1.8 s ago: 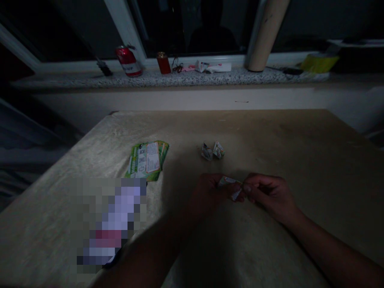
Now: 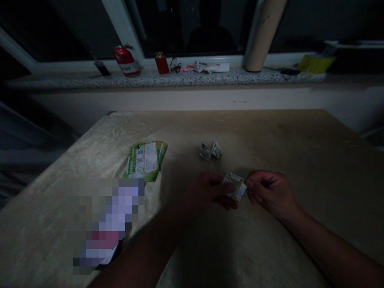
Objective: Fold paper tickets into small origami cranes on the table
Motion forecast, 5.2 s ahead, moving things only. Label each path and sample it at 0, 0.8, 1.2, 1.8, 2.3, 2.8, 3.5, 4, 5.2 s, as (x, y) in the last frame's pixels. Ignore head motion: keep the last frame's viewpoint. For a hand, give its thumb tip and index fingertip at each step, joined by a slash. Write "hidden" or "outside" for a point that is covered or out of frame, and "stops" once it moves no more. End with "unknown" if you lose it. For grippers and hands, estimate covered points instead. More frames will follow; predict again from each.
partly folded paper ticket: (235, 186) (239, 183) (240, 184) (232, 180) (232, 179) (234, 176) (233, 213) (240, 229) (243, 216)
left hand: (240, 187)/(237, 193) (238, 184)/(239, 188) (239, 189)/(234, 195) (247, 189)/(241, 193) (246, 187)/(241, 190) (244, 186)/(239, 185) (247, 209)/(236, 211) (249, 219)/(236, 223) (246, 223)/(243, 225)
right hand: (245, 183)/(250, 192) (251, 178)/(254, 186) (250, 179)/(254, 187) (245, 180)/(249, 189) (246, 177)/(249, 187) (246, 177)/(250, 187) (240, 203)/(250, 210) (248, 210)/(253, 215) (249, 204)/(256, 210)

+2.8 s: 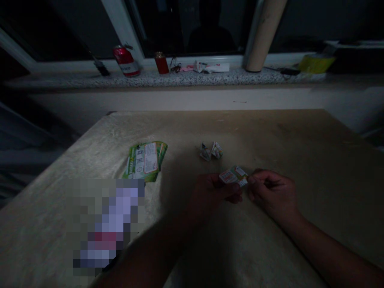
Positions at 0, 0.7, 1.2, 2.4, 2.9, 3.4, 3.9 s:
partly folded paper ticket: (234, 177) (233, 213) (241, 230) (243, 217) (242, 192) (231, 187) (232, 188)
left hand: (244, 186)/(239, 186) (248, 209)/(236, 212) (249, 220)/(236, 223) (246, 224)/(243, 226) (240, 193)/(231, 198) (242, 189)/(239, 196) (242, 190)/(240, 197)
right hand: (246, 178)/(250, 187) (240, 204)/(250, 210) (248, 211)/(253, 215) (249, 205)/(256, 211) (251, 185)/(257, 195) (247, 181)/(248, 195) (241, 189)/(242, 198)

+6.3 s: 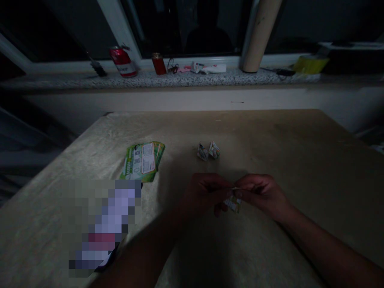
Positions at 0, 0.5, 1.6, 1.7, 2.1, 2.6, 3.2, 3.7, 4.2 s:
partly folded paper ticket: (233, 200) (233, 198) (228, 185) (230, 180) (234, 191) (235, 196) (233, 191) (233, 188) (233, 186)
left hand: (236, 193)/(233, 192) (236, 191)/(234, 185) (225, 174)/(222, 173) (222, 170)/(222, 177) (233, 188)/(231, 194) (234, 188)/(228, 188) (235, 186)/(230, 184) (235, 188)/(230, 190) (231, 188)/(226, 186)
right hand: (236, 194)/(235, 192) (232, 194)/(234, 190) (236, 188)/(233, 184) (237, 183)/(235, 181) (234, 185)/(233, 184) (234, 186)/(235, 186) (236, 188)/(235, 190) (237, 188)/(234, 191) (239, 186)/(236, 188)

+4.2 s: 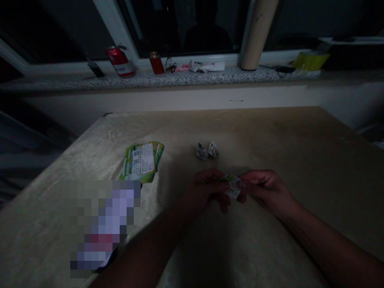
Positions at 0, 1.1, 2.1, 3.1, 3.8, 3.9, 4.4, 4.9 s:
partly folded paper ticket: (232, 186) (227, 189) (227, 190) (231, 192) (232, 192) (232, 191) (233, 193) (232, 195)
left hand: (231, 187)/(226, 185) (228, 198)/(225, 182) (228, 200)/(225, 183) (229, 203)/(227, 190) (229, 201)/(231, 190) (230, 202)/(231, 190) (235, 206)/(228, 194) (233, 207)/(230, 192)
right hand: (239, 185)/(235, 187) (235, 188)/(233, 187) (235, 185)/(240, 190) (231, 178)/(238, 186) (237, 187)/(246, 195) (239, 190)/(249, 198) (239, 188)/(252, 197) (239, 191)/(251, 199)

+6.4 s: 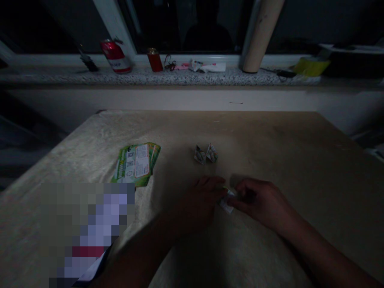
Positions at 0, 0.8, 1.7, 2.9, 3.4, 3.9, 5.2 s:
partly folded paper ticket: (228, 200) (229, 200) (228, 200) (227, 202) (227, 203) (228, 192) (223, 204)
left hand: (213, 202)/(230, 195) (217, 195)/(221, 193) (222, 203)/(222, 196) (225, 219)/(226, 192) (228, 221)/(226, 196) (224, 194)/(226, 193) (225, 216)/(223, 198)
right hand: (230, 203)/(237, 200) (231, 208)/(223, 190) (230, 208)/(223, 190) (232, 215)/(224, 188) (232, 212)/(223, 191) (233, 196)/(229, 200) (230, 211)/(226, 204)

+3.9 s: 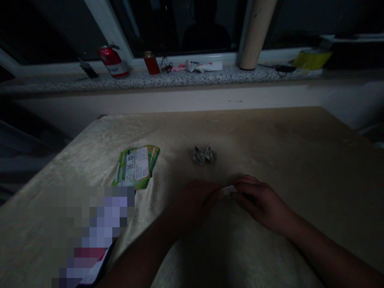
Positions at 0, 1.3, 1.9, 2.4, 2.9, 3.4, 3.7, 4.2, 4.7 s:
partly folded paper ticket: (228, 192) (223, 204) (224, 201) (223, 200) (223, 202) stops
left hand: (223, 194)/(226, 194) (226, 217)/(224, 199) (222, 213)/(219, 206) (216, 208)/(214, 212) (215, 199)/(213, 204) (216, 194)/(214, 198) (214, 194)/(213, 194) (216, 192)/(212, 192) (218, 196)/(224, 192)
right hand: (233, 196)/(229, 200) (231, 211)/(226, 205) (231, 211)/(225, 205) (232, 208)/(227, 205) (232, 200)/(229, 201) (230, 192)/(230, 196) stops

